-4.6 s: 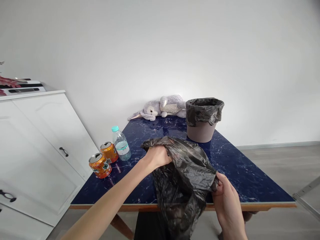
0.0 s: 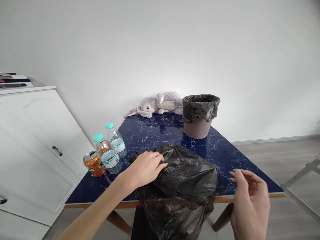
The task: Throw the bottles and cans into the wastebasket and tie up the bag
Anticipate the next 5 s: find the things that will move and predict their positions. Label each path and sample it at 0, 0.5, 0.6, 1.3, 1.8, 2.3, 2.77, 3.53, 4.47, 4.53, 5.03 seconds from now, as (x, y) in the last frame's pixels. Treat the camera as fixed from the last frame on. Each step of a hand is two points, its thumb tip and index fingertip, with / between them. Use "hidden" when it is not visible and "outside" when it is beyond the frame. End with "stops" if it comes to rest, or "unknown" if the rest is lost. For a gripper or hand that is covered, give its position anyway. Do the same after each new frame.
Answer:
loose black plastic bag: (176, 187) (167, 188) (167, 186) (164, 161) (161, 155) (160, 147) (159, 139) (155, 142) (159, 142) stops
left hand: (166, 163)/(164, 164) (161, 179)/(160, 173) (162, 178)/(164, 162) (160, 152)/(161, 146) (151, 147)/(157, 146) (159, 158)/(164, 153) (148, 142)/(150, 142) unknown
right hand: (235, 169)/(238, 171) (183, 167)/(180, 160) (175, 165)/(172, 155) (170, 143)/(172, 137) (171, 142)/(174, 136) (172, 142)/(175, 137) (167, 141)/(165, 138) (171, 136)/(173, 144) (174, 137)/(174, 135) stops

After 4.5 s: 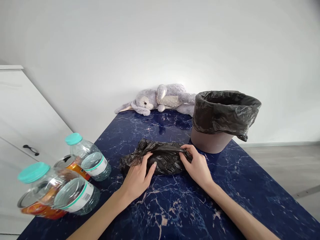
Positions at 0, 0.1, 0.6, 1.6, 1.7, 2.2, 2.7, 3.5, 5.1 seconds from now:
loose black plastic bag: (159, 159) (159, 159) (158, 160) (158, 161) (158, 161) (159, 161) (167, 162) (163, 165) (180, 163)
left hand: (154, 163)/(153, 153) (155, 164)/(153, 153) (154, 167)/(154, 158) (148, 162)/(146, 156) (147, 161)/(145, 155) (147, 159)/(143, 153) (144, 156)/(142, 152) (145, 154)/(147, 151) (175, 176)/(177, 160)
right hand: (181, 153)/(181, 150) (181, 153)/(181, 150) (180, 155)/(179, 152) (185, 152)/(184, 149) (185, 152)/(185, 149) (181, 157)/(177, 147) (167, 169)/(164, 155) (168, 166)/(163, 156) unknown

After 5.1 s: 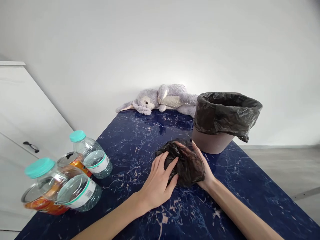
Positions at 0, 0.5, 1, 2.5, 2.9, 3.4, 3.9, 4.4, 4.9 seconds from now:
loose black plastic bag: (182, 162) (174, 155) (171, 155) (169, 161) (167, 168) (171, 167) (181, 166) (186, 171) (243, 181)
left hand: (176, 175)/(178, 159) (173, 177)/(174, 159) (164, 166)/(162, 163) (162, 162)/(161, 160) (156, 157)/(154, 149) (172, 179)/(173, 159) (171, 184)/(176, 160) (163, 170)/(167, 168) (162, 169)/(159, 176)

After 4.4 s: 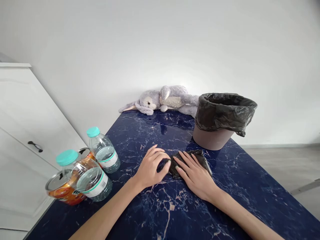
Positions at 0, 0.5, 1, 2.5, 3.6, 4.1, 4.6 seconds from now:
loose black plastic bag: (190, 163) (240, 171) (268, 193) stops
left hand: (168, 163)/(172, 161) (167, 162)/(164, 170) (166, 166)/(161, 174) (159, 178)/(152, 187) stops
right hand: (178, 170)/(173, 157) (230, 177)/(220, 162) (226, 189)/(215, 171) (195, 205)/(191, 183) (195, 205)/(192, 184) unknown

